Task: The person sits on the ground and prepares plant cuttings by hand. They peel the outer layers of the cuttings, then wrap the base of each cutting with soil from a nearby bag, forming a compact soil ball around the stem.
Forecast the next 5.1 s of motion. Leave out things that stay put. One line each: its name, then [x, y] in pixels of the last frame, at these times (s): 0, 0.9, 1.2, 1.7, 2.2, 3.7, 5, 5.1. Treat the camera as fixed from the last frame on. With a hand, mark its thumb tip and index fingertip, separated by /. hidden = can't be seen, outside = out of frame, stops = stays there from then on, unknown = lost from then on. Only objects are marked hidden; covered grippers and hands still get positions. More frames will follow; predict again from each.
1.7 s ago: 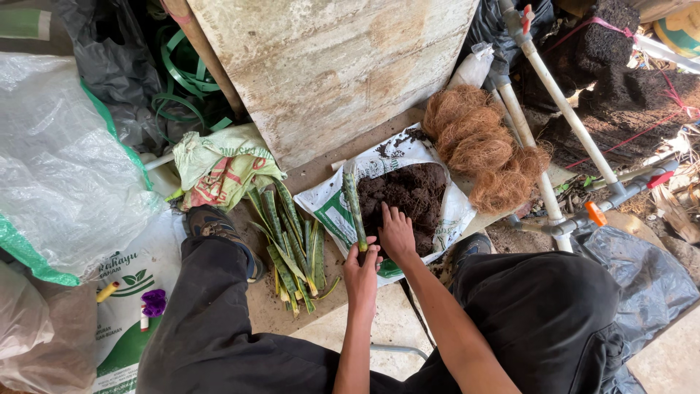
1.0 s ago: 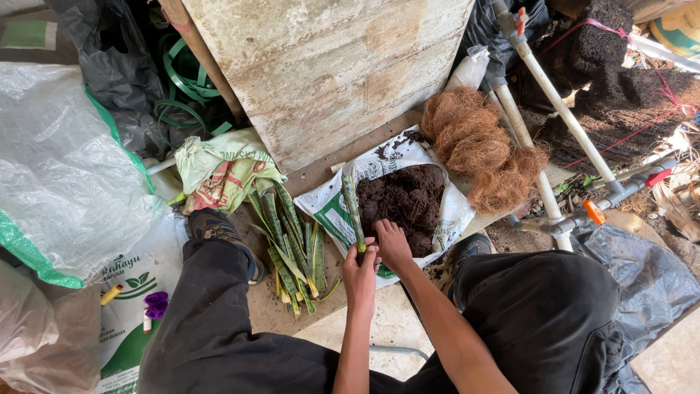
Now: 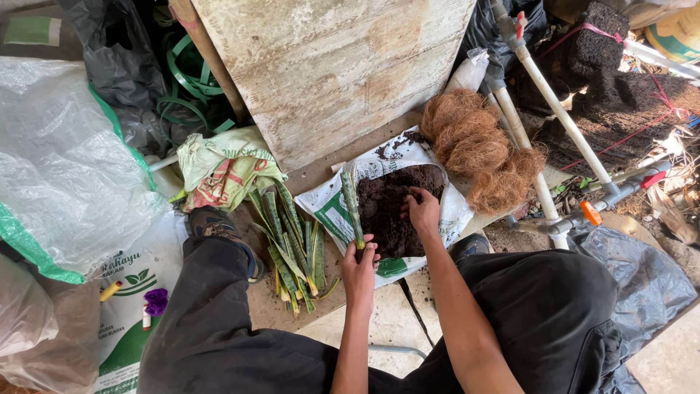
green snake plant cutting with soil ball: [355, 216] [355, 219] [356, 219] [357, 216] [360, 205] [363, 201] [365, 190] [364, 186]
left hand: [372, 245]/[374, 238] [371, 248]/[374, 241] [374, 248]/[375, 242] [373, 246]/[375, 239] [376, 234]/[378, 227] [378, 230]/[379, 224] [380, 219]/[381, 212] [379, 215]/[380, 208]
right hand: [406, 193]/[410, 187] [374, 244]/[380, 217] [377, 253]/[380, 238] [388, 206]/[381, 212] [401, 204]/[391, 196] [398, 206]/[387, 191] [398, 183]/[389, 173] [397, 182]/[388, 174]

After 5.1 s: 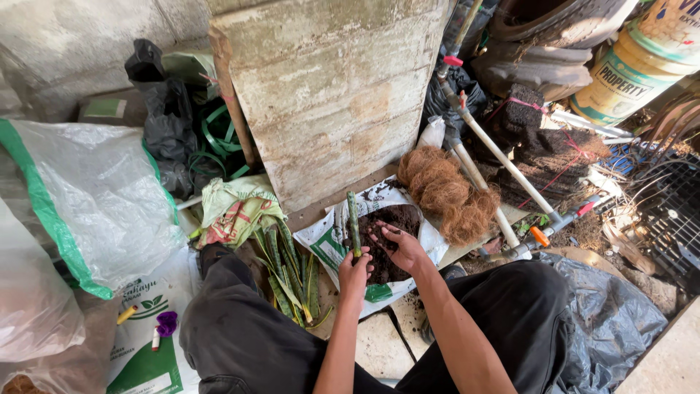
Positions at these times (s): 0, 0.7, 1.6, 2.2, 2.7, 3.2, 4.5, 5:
green snake plant cutting with soil ball: [354, 230] [375, 180] [417, 196] [420, 197] [412, 199] [415, 207] [426, 204] [434, 207]
left hand: [368, 255]/[369, 249] [382, 215]/[368, 192] [377, 203]/[386, 199] [374, 200]/[396, 209] [364, 221]/[386, 217] [358, 229]/[375, 231] [366, 220]/[383, 221] [363, 216]/[387, 216]
right hand: [384, 227]/[376, 221] [405, 192]/[390, 194] [401, 197]/[396, 203] [405, 201]/[400, 214] [399, 205]/[398, 220] [386, 217]/[402, 234] [405, 201]/[406, 218] [405, 201]/[409, 225]

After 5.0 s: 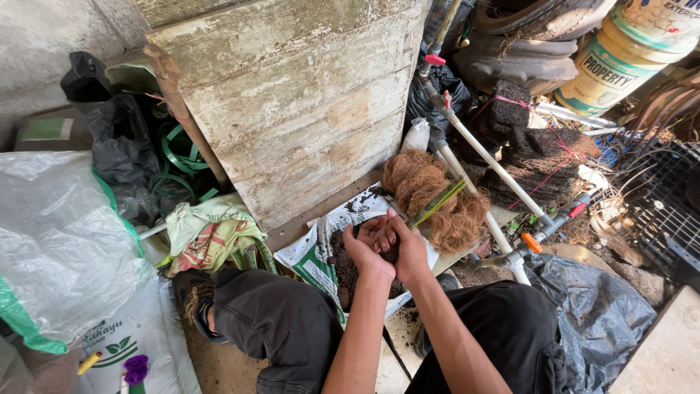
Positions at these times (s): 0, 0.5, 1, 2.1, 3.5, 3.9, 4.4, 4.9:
green snake plant cutting with soil ball: [421, 216] [411, 209] [413, 214] [401, 183] [398, 190] [394, 185] [408, 191] [383, 177]
left hand: [348, 227]/[373, 226] [346, 223]/[366, 222] [331, 218]/[354, 221] [346, 189]/[345, 177] [368, 208]/[372, 201] [348, 206]/[353, 198] [387, 224]/[374, 205] [335, 203]/[353, 199]
right hand: [391, 212]/[396, 237] [394, 214]/[383, 221] [374, 211]/[381, 239] [387, 169]/[373, 177] [379, 187]/[374, 202] [381, 181]/[367, 191] [384, 184]/[392, 206] [378, 191]/[355, 183]

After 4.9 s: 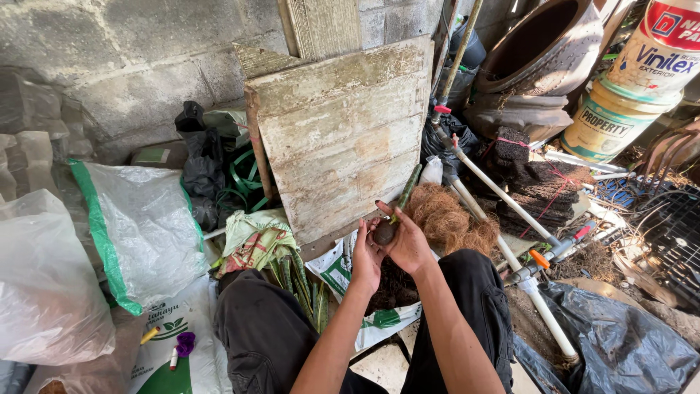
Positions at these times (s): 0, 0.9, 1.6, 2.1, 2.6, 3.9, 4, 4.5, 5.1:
green snake plant cutting with soil ball: [401, 201] [389, 208] [383, 210] [380, 214] [382, 213] [410, 222] [414, 224] [415, 219] [401, 205]
left hand: [360, 223]/[376, 223] [366, 225]/[375, 223] [349, 229]/[367, 231] [351, 234]/[367, 236] [351, 235]/[365, 235] [338, 233]/[356, 228] [348, 231]/[363, 228] [370, 228]/[375, 224] [381, 232]/[360, 218]
right hand: [397, 210]/[378, 205] [394, 218]/[373, 212] [382, 230]/[363, 216] [372, 240]/[359, 219] [370, 243]/[359, 218] [399, 218]/[385, 224] [406, 219]/[395, 228] [407, 213]/[406, 230] [395, 212]/[382, 204]

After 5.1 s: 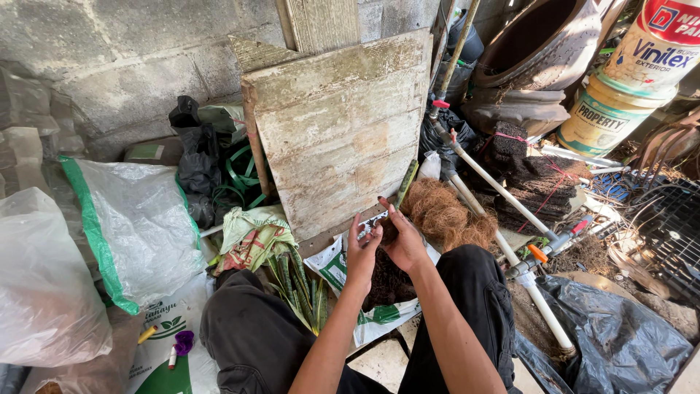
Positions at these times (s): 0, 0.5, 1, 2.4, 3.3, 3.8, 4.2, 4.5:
green snake plant cutting with soil ball: [399, 200] [398, 202] [386, 206] [412, 212] [424, 241] [420, 238] [419, 243] [421, 246]
left hand: [380, 228]/[358, 214] [366, 227]/[378, 216] [350, 229]/[367, 226] [366, 229]/[374, 222] [352, 234]/[378, 233] [352, 236]/[380, 237] [361, 235]/[385, 243] [367, 245]/[385, 256]
right hand: [394, 208]/[381, 200] [388, 219]/[382, 201] [385, 221]/[364, 213] [404, 216]/[392, 228] [399, 235]/[396, 255] [401, 244]/[395, 256] [405, 238]/[397, 260] [403, 238]/[402, 268]

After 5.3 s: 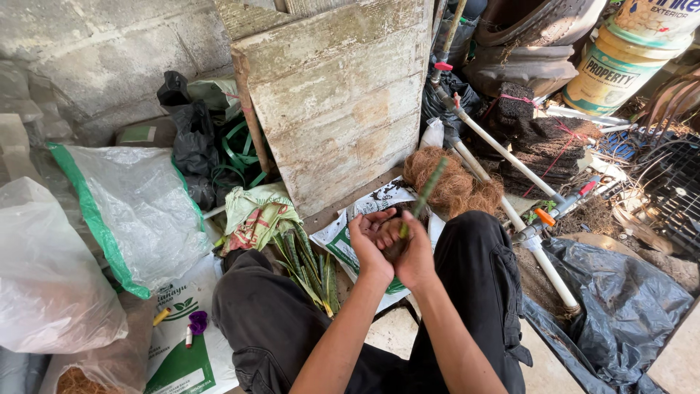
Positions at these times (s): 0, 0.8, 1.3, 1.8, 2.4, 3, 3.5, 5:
green snake plant cutting with soil ball: [417, 210] [399, 219] [357, 231] [357, 238] [362, 227] [369, 225] [375, 224] [350, 246]
left hand: [357, 216]/[379, 218] [386, 198]/[394, 188] [331, 186]/[331, 213] [329, 202]/[327, 228] [331, 202]/[338, 212] [348, 203]/[359, 201] [361, 203]/[375, 195] [365, 251]/[365, 246]
right hand: [404, 215]/[397, 233] [385, 233]/[391, 245] [376, 232]/[373, 243] [378, 236]/[375, 247] [392, 221]/[380, 223] [370, 246]/[380, 248] [372, 244]/[374, 250] [374, 282]/[376, 266]

